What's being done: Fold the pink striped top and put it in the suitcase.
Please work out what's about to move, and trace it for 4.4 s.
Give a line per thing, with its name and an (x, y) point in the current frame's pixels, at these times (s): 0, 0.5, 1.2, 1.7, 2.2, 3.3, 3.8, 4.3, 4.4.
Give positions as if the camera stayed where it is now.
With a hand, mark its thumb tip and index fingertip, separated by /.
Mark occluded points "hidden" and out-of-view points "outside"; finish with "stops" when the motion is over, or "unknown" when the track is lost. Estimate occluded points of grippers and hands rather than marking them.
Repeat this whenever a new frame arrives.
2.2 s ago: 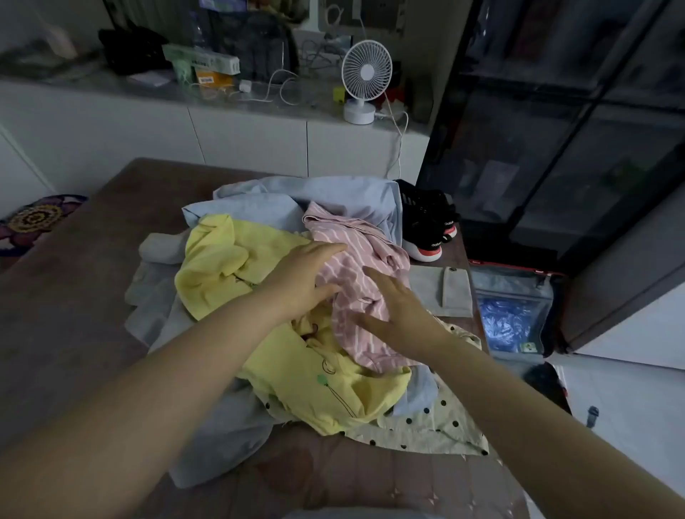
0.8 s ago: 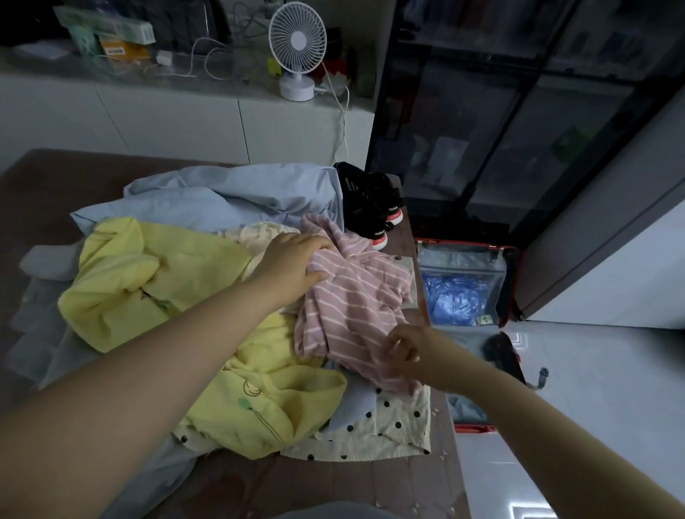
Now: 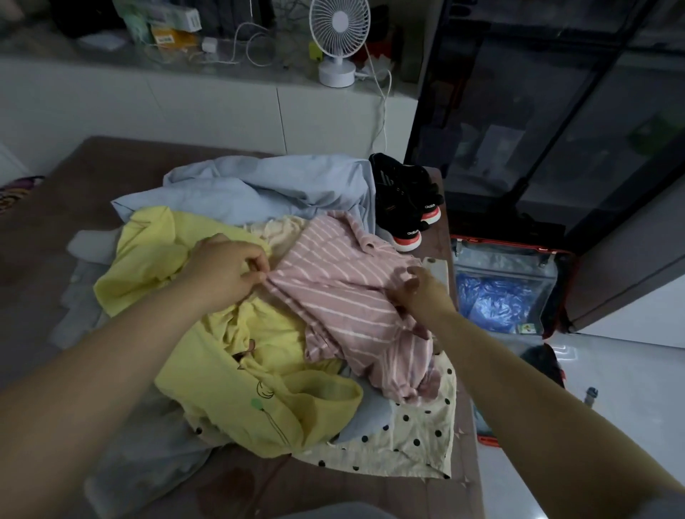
pink striped top: (353, 300) (360, 304) (343, 329) (285, 281) (281, 314) (332, 316) (313, 296) (290, 274) (279, 286)
left hand: (268, 272)/(270, 275) (323, 257)/(325, 213) (320, 333)/(325, 305) unknown
right hand: (385, 289)/(400, 274) (405, 263)/(403, 266) (245, 414)/(236, 408) (380, 356)/(378, 324) (380, 404)/(388, 391) (464, 306)/(452, 290) (475, 289)/(482, 310) (397, 253)/(402, 228) (372, 304)/(367, 290)

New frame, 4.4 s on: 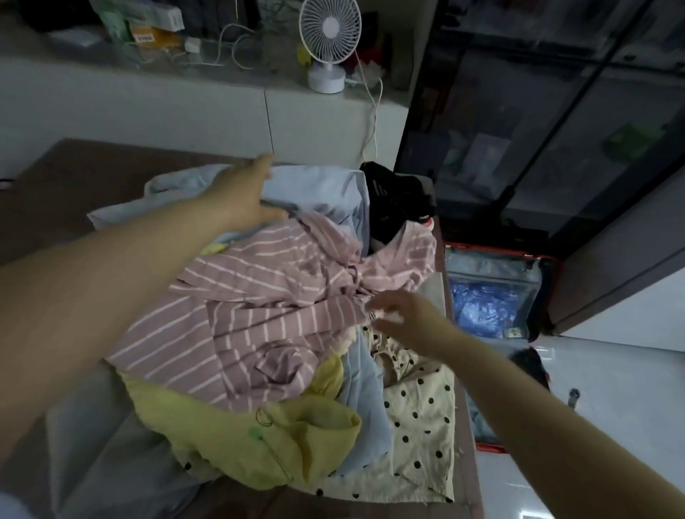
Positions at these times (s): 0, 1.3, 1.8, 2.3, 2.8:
pink striped top: (273, 305) (294, 336) (304, 354) (312, 366) (313, 356)
left hand: (285, 214)/(273, 156) (188, 357)/(173, 293) (201, 386)/(209, 352) (280, 264)/(284, 247) (276, 220)/(274, 218)
right hand: (371, 323)/(365, 307) (368, 415)/(378, 369) (455, 331)/(450, 340) (435, 469)/(418, 415) (415, 345)/(421, 333)

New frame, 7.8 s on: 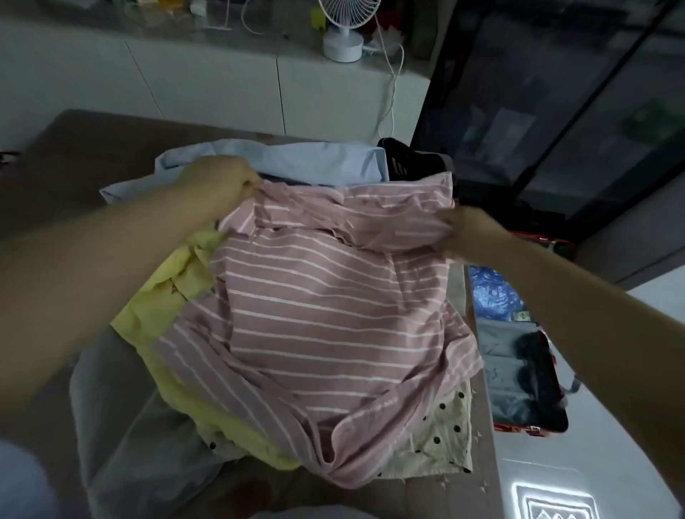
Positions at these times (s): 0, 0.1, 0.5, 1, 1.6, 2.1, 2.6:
pink striped top: (326, 310) (329, 314) (329, 317) (333, 319) (321, 324) (328, 327) (323, 345)
right hand: (441, 238)/(437, 229) (439, 280)/(438, 266) (457, 369)/(414, 337) (456, 388)/(436, 367) (457, 394)/(445, 341) (479, 405)/(460, 379) (502, 501)/(495, 476)

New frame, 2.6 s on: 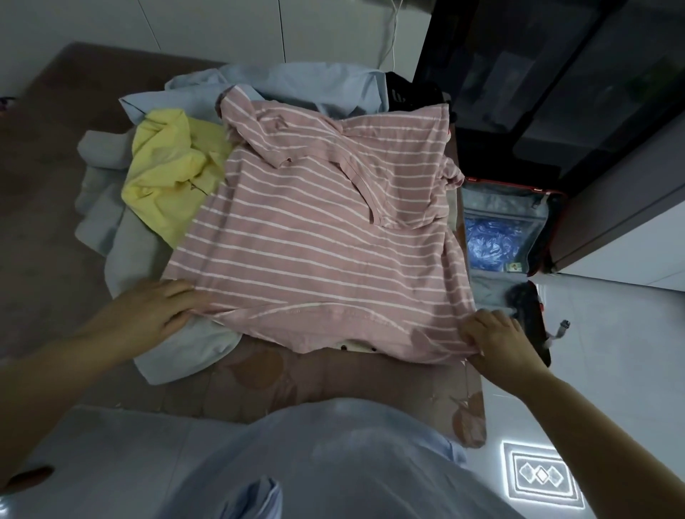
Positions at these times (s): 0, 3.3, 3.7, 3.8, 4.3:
pink striped top: (326, 235) (320, 265) (327, 245) (330, 223) (339, 241)
left hand: (189, 315)/(211, 303) (272, 141)/(269, 133) unknown
right hand: (479, 370)/(473, 348) (424, 185)/(430, 178) (482, 165)/(482, 162) (499, 143)/(503, 151) (417, 157)/(418, 152)

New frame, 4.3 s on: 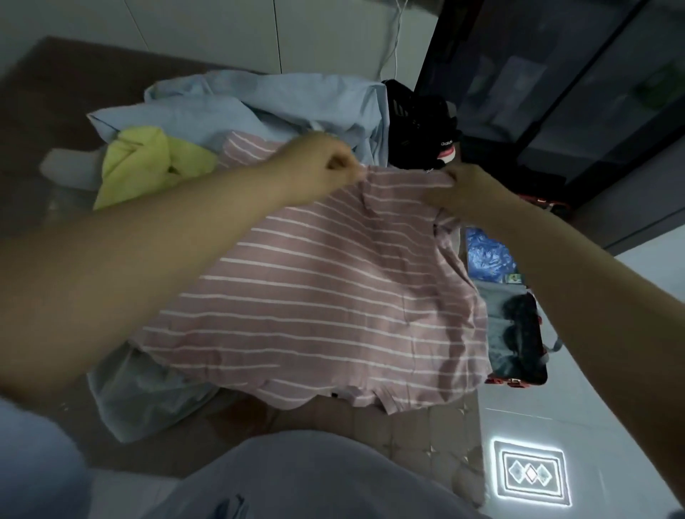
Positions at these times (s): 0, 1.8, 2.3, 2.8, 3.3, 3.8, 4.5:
pink striped top: (332, 284) hidden (252, 267) (249, 277) (235, 273) (236, 235) (280, 179)

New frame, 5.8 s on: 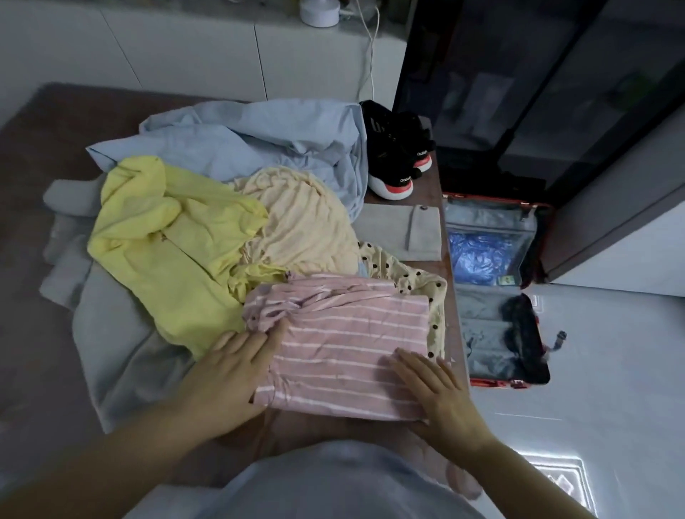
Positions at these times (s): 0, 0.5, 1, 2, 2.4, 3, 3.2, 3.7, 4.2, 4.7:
pink striped top: (340, 348) (346, 296) (346, 301) (351, 311) (487, 342) (535, 306) (495, 299) (443, 307) (445, 301) (445, 301)
left hand: (270, 412)/(280, 327) (294, 271)/(288, 249) (317, 303)/(330, 286) (317, 309)/(278, 296) (464, 336)/(443, 319) (497, 290)/(481, 284) (463, 288)/(451, 283) (425, 302)/(421, 293) (452, 306)/(442, 297) (517, 266)/(493, 255)
right hand: (413, 430)/(388, 369) (407, 267)/(407, 279) (369, 292)/(370, 269) (406, 316)/(412, 313) (548, 348)/(536, 334) (565, 303)/(556, 310) (515, 295)/(513, 300) (463, 312)/(464, 308) (474, 314)/(472, 298) (528, 271)/(521, 245)

